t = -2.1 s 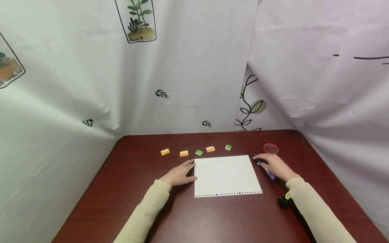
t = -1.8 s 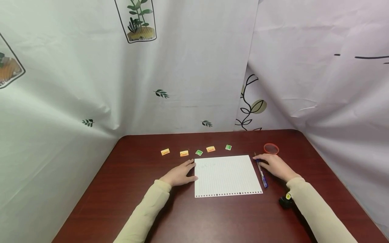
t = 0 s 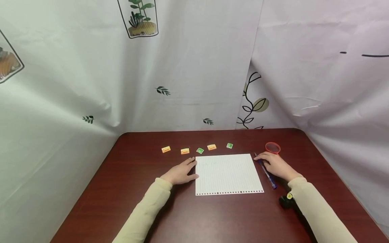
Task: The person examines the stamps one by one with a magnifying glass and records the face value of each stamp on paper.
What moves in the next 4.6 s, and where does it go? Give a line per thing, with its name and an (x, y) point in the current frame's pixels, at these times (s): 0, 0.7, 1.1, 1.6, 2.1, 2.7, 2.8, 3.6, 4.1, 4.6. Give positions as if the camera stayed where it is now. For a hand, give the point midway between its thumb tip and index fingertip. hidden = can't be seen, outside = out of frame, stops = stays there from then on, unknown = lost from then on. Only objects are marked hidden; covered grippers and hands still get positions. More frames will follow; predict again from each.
red magnifying glass: (273, 148) (273, 148) (273, 148) (272, 147) (273, 147) (269, 147) (268, 144) (237, 132) (218, 133) (208, 139)
left hand: (195, 170) (193, 161) (195, 157) stops
right hand: (259, 162) (280, 149) (284, 154) (281, 161) (281, 163) (280, 161) (278, 159) (246, 146) (227, 147) (218, 151)

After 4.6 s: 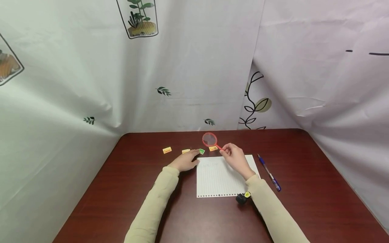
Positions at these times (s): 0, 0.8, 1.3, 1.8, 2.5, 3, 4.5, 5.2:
red magnifying glass: (210, 140) (205, 146) (203, 151) (204, 152) (204, 152) (210, 143) (258, 129) (270, 143)
right hand: (219, 153) (216, 158) (215, 161) (215, 162) (215, 161) (221, 154) (266, 143) (281, 157)

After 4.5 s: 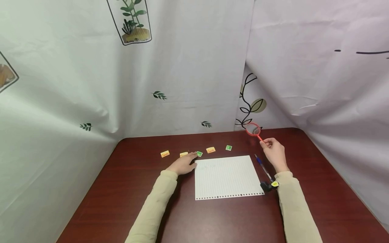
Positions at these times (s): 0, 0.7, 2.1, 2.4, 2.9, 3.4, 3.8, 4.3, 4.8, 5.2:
red magnifying glass: (253, 130) (266, 143) (268, 147) stops
blue ballpoint pen: (265, 171) (265, 171) (265, 171) (265, 171) (265, 171) (265, 171) (267, 175) (265, 175) (246, 170) (239, 163)
right hand: (262, 143) (277, 156) (278, 163) (279, 161) (273, 158) (258, 161) (256, 162) (258, 164) (253, 165) (251, 167)

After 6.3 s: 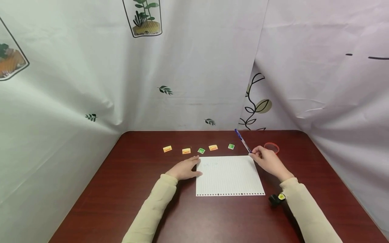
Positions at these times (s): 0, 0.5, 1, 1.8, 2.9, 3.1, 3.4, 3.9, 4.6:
blue ballpoint pen: (244, 143) (250, 141) (252, 142) (243, 149) (236, 153) stops
right hand: (251, 156) (250, 154) (246, 154) (233, 157) (226, 159) stops

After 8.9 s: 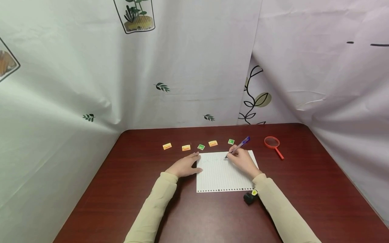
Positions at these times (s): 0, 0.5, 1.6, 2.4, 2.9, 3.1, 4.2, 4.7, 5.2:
blue ballpoint pen: (237, 148) (239, 146) (257, 150) (266, 160) (261, 165) (257, 170) stops
right hand: (227, 156) (228, 153) (246, 150) (260, 154) (258, 158) (257, 159) stops

